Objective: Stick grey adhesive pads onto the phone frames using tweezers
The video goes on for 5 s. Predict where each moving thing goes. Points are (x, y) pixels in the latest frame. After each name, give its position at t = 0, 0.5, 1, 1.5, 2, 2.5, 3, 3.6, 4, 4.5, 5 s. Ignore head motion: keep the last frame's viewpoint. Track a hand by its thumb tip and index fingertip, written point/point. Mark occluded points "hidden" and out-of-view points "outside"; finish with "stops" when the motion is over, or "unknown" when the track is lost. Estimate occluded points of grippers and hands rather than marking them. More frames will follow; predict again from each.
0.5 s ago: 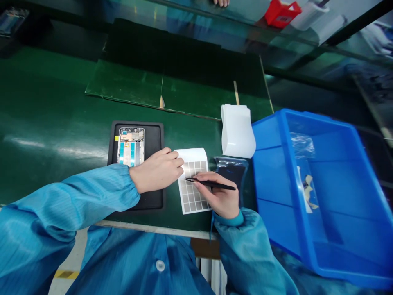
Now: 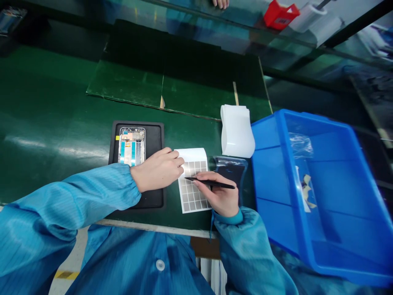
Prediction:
black tweezers: (211, 183) (224, 190) (208, 193) (198, 193) (178, 162) (158, 145) stops
sheet of grey adhesive pads: (193, 180) (189, 160) stops
grey adhesive pad: hidden (187, 183) (165, 190) (158, 187) (145, 162) (134, 148) stops
phone frame: (132, 151) (132, 151) (132, 151) (132, 151) (135, 157) (138, 162) stops
black tray: (138, 165) (138, 165) (138, 165) (138, 165) (139, 167) (141, 173) stops
left hand: (179, 170)/(173, 173) (185, 179)/(183, 181) (162, 183)/(163, 186) (154, 180)/(155, 181) (134, 182)/(131, 178) (125, 163)/(124, 161) (122, 156)/(122, 154) stops
right hand: (195, 181)/(198, 178) (201, 186)/(208, 185) (184, 190)/(191, 188) (174, 187)/(180, 187) (159, 157)/(165, 158) (140, 146)/(145, 147) stops

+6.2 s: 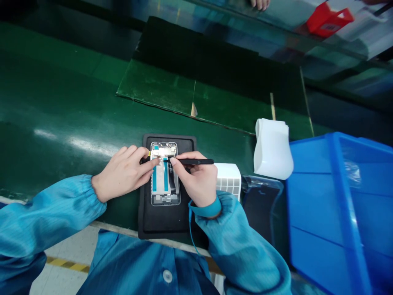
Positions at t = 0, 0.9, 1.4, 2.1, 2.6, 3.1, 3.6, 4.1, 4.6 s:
phone frame: (165, 173) (169, 175) (168, 176) (169, 176) (170, 176) (170, 176) (172, 180) (177, 184) (167, 176)
black tray: (168, 186) (172, 188) (171, 189) (173, 190) (173, 190) (173, 191) (174, 195) (180, 201) (172, 192)
left hand: (150, 170)/(157, 160) (149, 169)/(159, 159) (151, 172)/(158, 166) (151, 171)/(155, 159) (151, 171)/(157, 160) (150, 171)/(159, 159) (150, 171)/(161, 164) (147, 168)/(153, 157) (137, 161)/(131, 159)

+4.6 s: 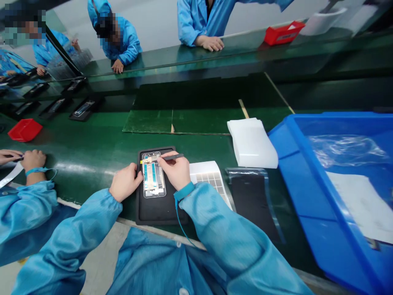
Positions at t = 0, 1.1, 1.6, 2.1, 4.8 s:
black tweezers: (171, 157) (187, 177) (183, 183) (179, 186) (189, 182)
sheet of grey adhesive pads: (208, 180) (212, 171) (214, 174) (210, 180) (192, 165)
phone frame: (153, 174) (47, 145) (47, 145) hidden hidden
black tray: (158, 185) (45, 151) (45, 151) hidden hidden
left hand: (138, 171)/(135, 171) (193, 171)/(189, 160) (194, 171)/(196, 164) (187, 168)/(191, 166) (182, 159)/(183, 154)
right hand: (158, 158)/(161, 159) (177, 171)/(177, 175) (177, 175)/(177, 183) (173, 179)/(176, 184) (174, 175)/(173, 169)

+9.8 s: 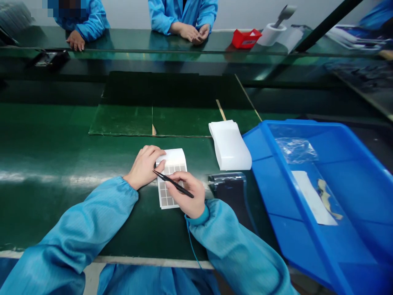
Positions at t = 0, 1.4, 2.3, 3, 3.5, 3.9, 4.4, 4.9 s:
black tweezers: (174, 184) (172, 185) (172, 183) (172, 184) (173, 184) (174, 186) (181, 179) (184, 182)
right hand: (167, 182)/(169, 179) (165, 184)/(167, 179) (166, 184)/(169, 177) (165, 183)/(168, 177) (167, 183)/(169, 179) (167, 184)/(170, 177) (180, 176)/(172, 171) (175, 177)/(173, 171)

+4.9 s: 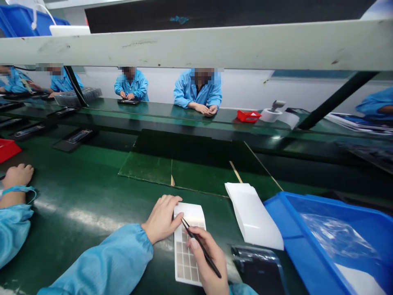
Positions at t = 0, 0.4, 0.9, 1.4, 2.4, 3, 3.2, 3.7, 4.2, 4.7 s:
black tweezers: (201, 247) (201, 246) (200, 245) (198, 243) (196, 247) (194, 247) stops
sheet of grey adhesive pads: (190, 242) (189, 242) (190, 231) (190, 238) stops

